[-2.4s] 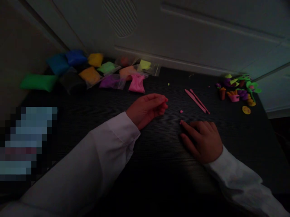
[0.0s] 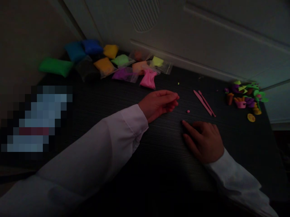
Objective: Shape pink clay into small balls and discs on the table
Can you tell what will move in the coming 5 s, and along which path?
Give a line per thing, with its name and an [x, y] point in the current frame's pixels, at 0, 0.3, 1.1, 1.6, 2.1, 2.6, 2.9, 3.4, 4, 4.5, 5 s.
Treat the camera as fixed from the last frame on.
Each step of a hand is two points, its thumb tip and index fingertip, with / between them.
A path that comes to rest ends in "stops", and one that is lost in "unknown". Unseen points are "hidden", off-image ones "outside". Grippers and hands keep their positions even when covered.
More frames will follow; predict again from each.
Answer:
tiny pink clay piece: [183, 122] [186, 124] [188, 122] [188, 121] [189, 121] [185, 121] [187, 122] [189, 121] stops
left hand: [178, 96]/[179, 98] [178, 96]/[179, 98] [178, 96]/[179, 99] [178, 96]/[179, 98] [181, 107]/[184, 105] [186, 121]/[195, 111] [186, 124]/[197, 114] [187, 116]/[191, 110] [186, 114]/[191, 111] [186, 114]/[191, 111] [173, 92]/[177, 96]
right hand: [188, 137]/[184, 123] [192, 135]/[190, 122] [191, 127]/[189, 121] [190, 129]/[188, 120] [194, 128]/[191, 118] [190, 129]/[190, 116] [192, 129]/[190, 119] [194, 126]/[192, 118] [196, 132]/[194, 120] [196, 132]/[194, 122] [200, 131]/[198, 120]

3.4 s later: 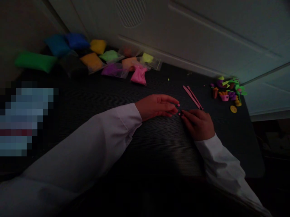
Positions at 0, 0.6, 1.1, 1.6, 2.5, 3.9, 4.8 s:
left hand: [175, 108]/[180, 103] [175, 106]/[179, 103] [174, 107]/[179, 104] [162, 86]/[165, 89] [152, 75]/[155, 78] [161, 84]/[161, 88] [161, 87]/[161, 90]
right hand: [184, 119]/[182, 111] [186, 124]/[184, 113] [186, 124]/[183, 115] [189, 123]/[187, 113] [184, 119]/[184, 114] [184, 120]/[185, 115] [188, 121]/[185, 114]

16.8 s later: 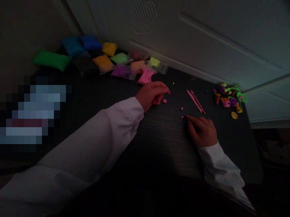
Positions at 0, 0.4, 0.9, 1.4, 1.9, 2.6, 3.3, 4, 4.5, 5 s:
left hand: [168, 90]/[169, 93] [168, 90]/[169, 93] [168, 90]/[169, 93] [169, 90]/[169, 93] [169, 91]/[169, 94] [180, 105]/[178, 113] [179, 108]/[179, 108] stops
right hand: [190, 125]/[187, 117] [189, 125]/[187, 117] [189, 125]/[187, 115] [191, 123]/[190, 115] [184, 110]/[183, 107] [183, 110]/[182, 105] [181, 112]/[179, 107] [181, 113]/[180, 110] [203, 106]/[199, 102] [213, 103]/[205, 108]

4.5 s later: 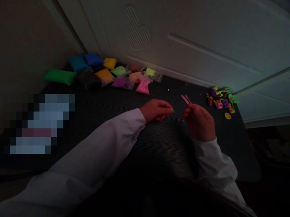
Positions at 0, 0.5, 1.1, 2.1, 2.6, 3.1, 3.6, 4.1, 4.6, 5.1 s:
right hand: [195, 109]/[191, 106] [203, 106]/[197, 111] [188, 113]/[188, 109] [188, 111]/[186, 107] [177, 115]/[175, 111] [178, 115]/[177, 110] [185, 112]/[184, 106] [192, 110]/[188, 111] [194, 113]/[190, 112] [183, 125]/[183, 122]

